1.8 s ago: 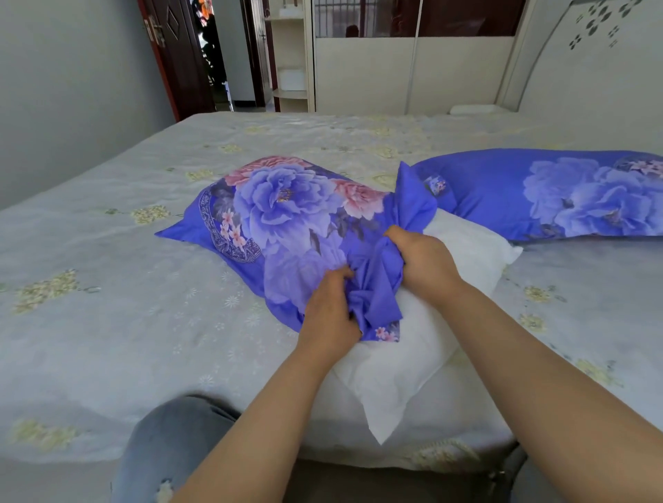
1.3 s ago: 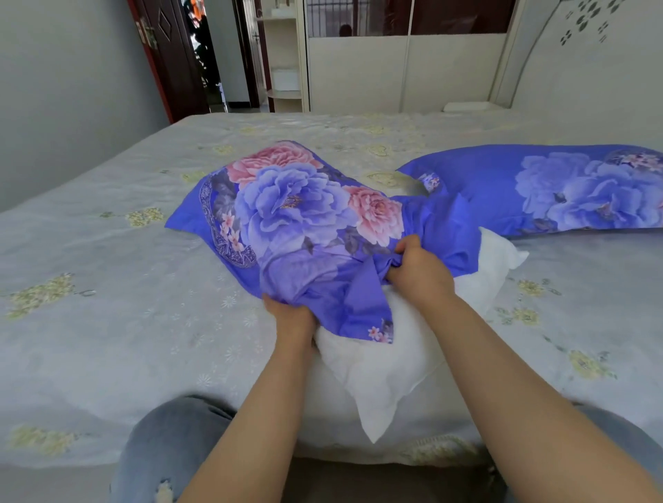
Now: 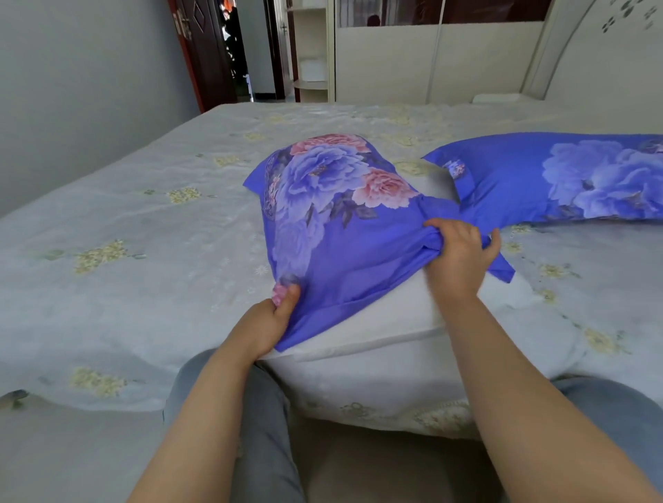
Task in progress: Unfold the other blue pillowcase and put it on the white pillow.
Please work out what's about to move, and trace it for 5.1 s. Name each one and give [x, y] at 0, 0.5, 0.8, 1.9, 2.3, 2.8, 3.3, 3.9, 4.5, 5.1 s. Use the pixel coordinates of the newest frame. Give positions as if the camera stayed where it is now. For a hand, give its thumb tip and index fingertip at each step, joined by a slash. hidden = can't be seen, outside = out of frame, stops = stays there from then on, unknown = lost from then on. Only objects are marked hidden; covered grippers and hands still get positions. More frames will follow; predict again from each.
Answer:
blue floral pillowcase: [342, 228] [361, 230] [367, 238] [389, 232] [387, 246] [377, 252] [383, 257] [386, 248] [377, 253] [408, 151]
white pillow: [399, 316] [399, 316] [399, 316] [415, 342] [291, 342] [291, 342] hidden hidden hidden [387, 223]
left hand: [296, 281]/[292, 300] [409, 321]/[405, 282] [395, 318]/[400, 315] [382, 307]/[382, 300] [366, 370]/[378, 365] [271, 344]/[290, 336] [309, 385]/[301, 362] [398, 337]/[376, 279] [354, 352]/[320, 292] [440, 342]/[447, 339]
right hand: [435, 243]/[430, 224] [472, 299]/[465, 279] [528, 290]/[515, 275] [544, 373]/[523, 368] [443, 348]/[437, 290] [441, 352]/[439, 347] [442, 375]/[429, 364] [383, 279]/[393, 285] [459, 303]/[467, 315] [294, 231]/[288, 183]

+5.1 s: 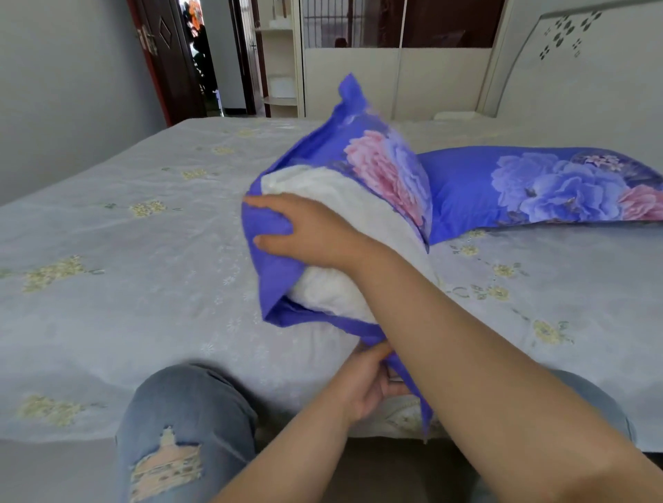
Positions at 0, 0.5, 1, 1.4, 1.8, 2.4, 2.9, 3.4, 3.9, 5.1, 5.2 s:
blue floral pillowcase: [363, 161] [340, 196] [337, 192] [345, 203] [348, 192] [351, 206] [355, 203] [340, 210] [368, 215] [347, 217] [338, 211]
white pillow: [347, 228] [309, 276] [321, 269] [361, 283] [349, 288] [352, 302] [354, 306] [356, 319] [355, 318] [350, 314] [349, 307]
left hand: [401, 340]/[408, 336] [362, 347]/[369, 354] [319, 277]/[307, 243] [361, 282]/[353, 247] [335, 228]/[336, 221] [269, 245]/[270, 233] [292, 245]/[301, 233] [290, 252]/[294, 274] [312, 252]/[317, 248] [298, 253]/[284, 272] [292, 243]/[283, 250]
right hand: [256, 238]/[250, 192] [385, 273]/[410, 281] [392, 276]/[394, 255] [448, 266]/[451, 249] [359, 225]/[373, 216] [436, 251]/[440, 242] [418, 246]/[415, 246] [428, 256]/[424, 242] [403, 263]/[404, 239] [401, 267]/[403, 260] [405, 255]/[402, 247]

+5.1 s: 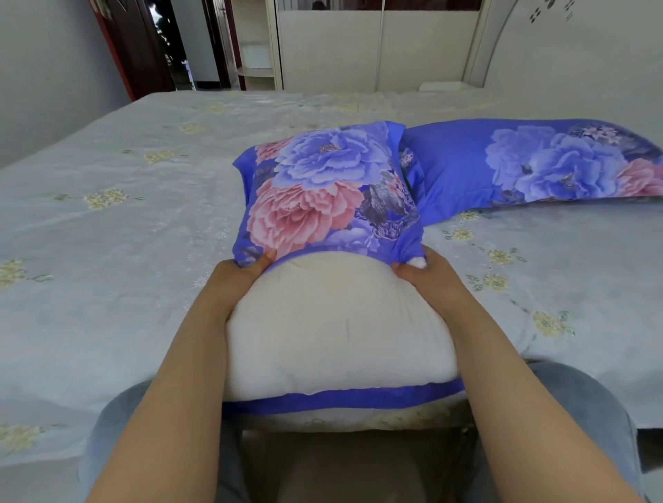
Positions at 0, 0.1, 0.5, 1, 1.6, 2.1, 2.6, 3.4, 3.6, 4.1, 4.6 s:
blue floral pillowcase: [329, 207] [318, 201] [298, 171] [290, 182] [270, 201] [261, 191] [272, 176] [296, 259] [296, 269] [312, 284] [300, 261]
white pillow: [337, 316] [335, 309] [327, 278] [313, 267] [341, 256] [326, 254] [322, 240] [318, 223] [311, 221] [323, 245] [365, 233]
left hand: [275, 249]/[261, 270] [268, 238]/[258, 246] [267, 231]/[235, 239] [199, 272]/[207, 286] [195, 318]/[190, 292] [290, 310]/[276, 282] [261, 265]/[254, 241] [346, 281]/[341, 265] [385, 282]/[371, 290] [293, 274]/[278, 273] [278, 247]/[276, 246]
right hand: [393, 261]/[395, 252] [396, 247]/[393, 239] [392, 215]/[418, 218] [403, 226]/[402, 204] [269, 279]/[279, 263] [299, 222]/[304, 232] [312, 199]/[323, 209] [307, 173]/[307, 184] [289, 166]/[288, 173] [296, 205]/[300, 200] [316, 237]/[306, 218]

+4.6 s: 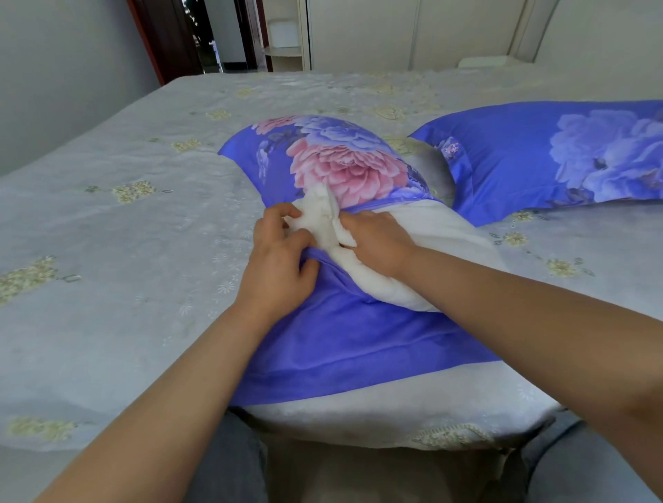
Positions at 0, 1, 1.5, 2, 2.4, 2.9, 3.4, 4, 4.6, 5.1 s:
blue floral pillowcase: [337, 280] [339, 287] [325, 219] [329, 212] [310, 202] [327, 178] [370, 303] [349, 218] [349, 217] [364, 278]
white pillow: [409, 244] [433, 250] [425, 272] [415, 270] [379, 231] [387, 223] [376, 213] [399, 248] [362, 249] [340, 247]
left hand: [310, 259]/[308, 257] [317, 255]/[326, 256] [308, 304]/[310, 291] [309, 299]/[288, 287] [324, 316]/[309, 299] [327, 278]/[364, 184] [374, 178]/[358, 166] [393, 260]/[381, 238] [380, 289]/[360, 251] [376, 299]/[352, 261]
right hand: [351, 244]/[340, 221] [337, 247]/[333, 250] [341, 303]/[350, 265] [410, 322]/[482, 293] [386, 226]/[433, 208] [396, 221]/[432, 205] [395, 258]/[396, 248] [433, 265]/[445, 275] [427, 241]/[439, 176] [426, 245]/[412, 250]

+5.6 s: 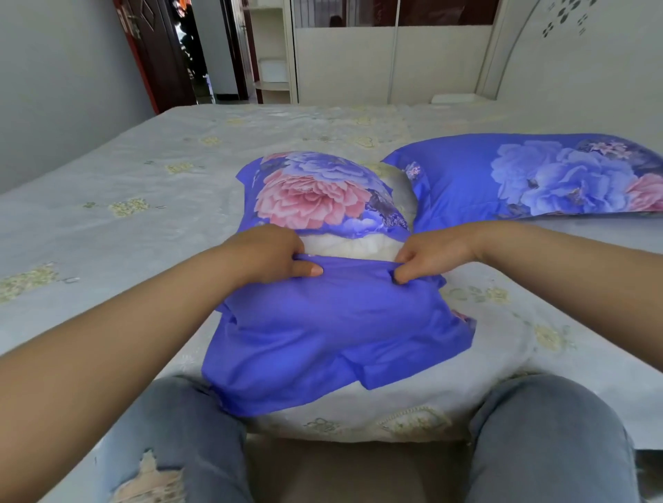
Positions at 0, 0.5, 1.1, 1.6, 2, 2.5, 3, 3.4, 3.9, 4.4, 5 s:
blue floral pillowcase: [331, 270] [334, 262] [332, 258] [316, 236] [320, 256] [320, 260] [319, 257] [315, 257] [312, 258] [310, 256] [319, 258]
white pillow: [347, 247] hidden hidden hidden hidden hidden hidden [327, 221] stops
left hand: [320, 266]/[286, 268] [307, 244]/[277, 249] [264, 228]/[257, 234] [366, 269]/[357, 260] [390, 295]/[379, 299] [395, 299]/[379, 292] [392, 274]/[383, 277] [376, 295]/[367, 312] [351, 275]/[347, 296] [351, 260]/[351, 282] [381, 287]/[358, 278]
right hand: [391, 281]/[418, 282] [359, 271]/[392, 285] [380, 244]/[388, 242] [427, 263]/[425, 269] [432, 328]/[436, 333] [425, 301]/[424, 299] [409, 339]/[416, 352] [398, 302]/[397, 296] [378, 306]/[365, 288] [379, 315]/[367, 300] [426, 357]/[421, 353]

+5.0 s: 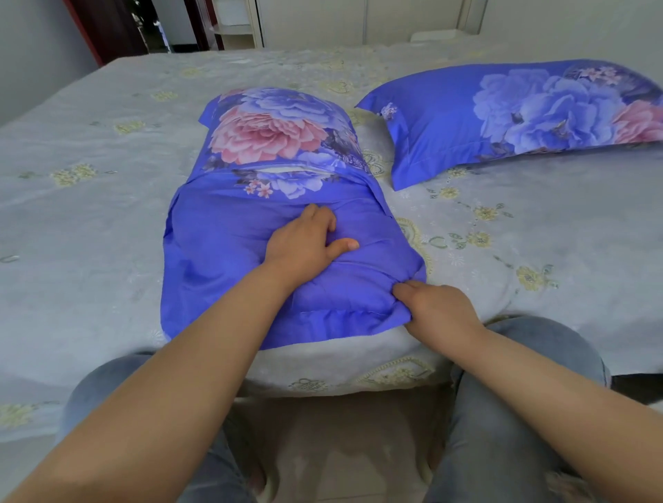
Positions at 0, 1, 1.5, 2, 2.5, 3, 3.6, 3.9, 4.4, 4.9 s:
blue floral pillowcase: [285, 213] [332, 192] [327, 184] [324, 184] [324, 178] [327, 167] [323, 204] [326, 218] [330, 218] [310, 207]
white pillow: [285, 169] hidden hidden hidden hidden [324, 191] [311, 192] [321, 191] [322, 191] [303, 192]
left hand: [355, 239]/[331, 231] [294, 248]/[269, 223] [297, 236]/[286, 237] [296, 208]/[292, 215] [289, 215]/[281, 213] [305, 235]/[304, 247] [292, 267]/[300, 263] [301, 233]/[302, 231] [339, 312]/[324, 261] [322, 285]/[327, 273]
right hand: [406, 308]/[401, 305] [437, 185]/[438, 173] [347, 235]/[355, 230] [336, 177]/[351, 177] [319, 224]/[320, 206] [324, 208]/[338, 222] [314, 234]/[317, 226] [326, 249]/[334, 249] [329, 216]/[336, 230] [315, 209]/[321, 194]

